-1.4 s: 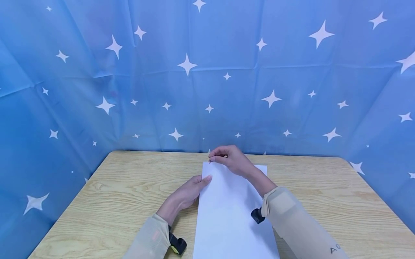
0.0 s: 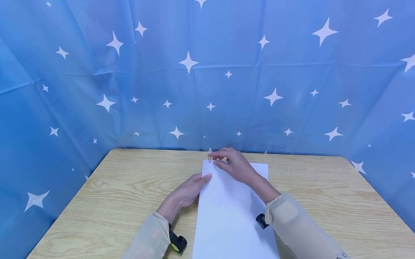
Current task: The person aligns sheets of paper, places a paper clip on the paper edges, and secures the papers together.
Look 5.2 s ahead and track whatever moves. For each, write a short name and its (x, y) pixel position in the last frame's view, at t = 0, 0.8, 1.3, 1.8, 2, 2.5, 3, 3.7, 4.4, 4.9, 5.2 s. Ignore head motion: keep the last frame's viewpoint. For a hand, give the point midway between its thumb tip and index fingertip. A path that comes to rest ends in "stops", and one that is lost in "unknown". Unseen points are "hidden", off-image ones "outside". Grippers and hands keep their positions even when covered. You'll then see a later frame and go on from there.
right hand: (216, 159) (217, 157) (219, 158) (219, 159) (219, 160) (219, 160) (218, 160) (227, 159) (262, 166) (266, 177) (268, 181)

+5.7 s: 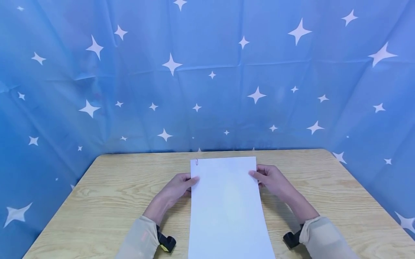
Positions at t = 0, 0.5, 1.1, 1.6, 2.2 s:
small red paper clip: (197, 163) (198, 162) (200, 166) (201, 170) (200, 171)

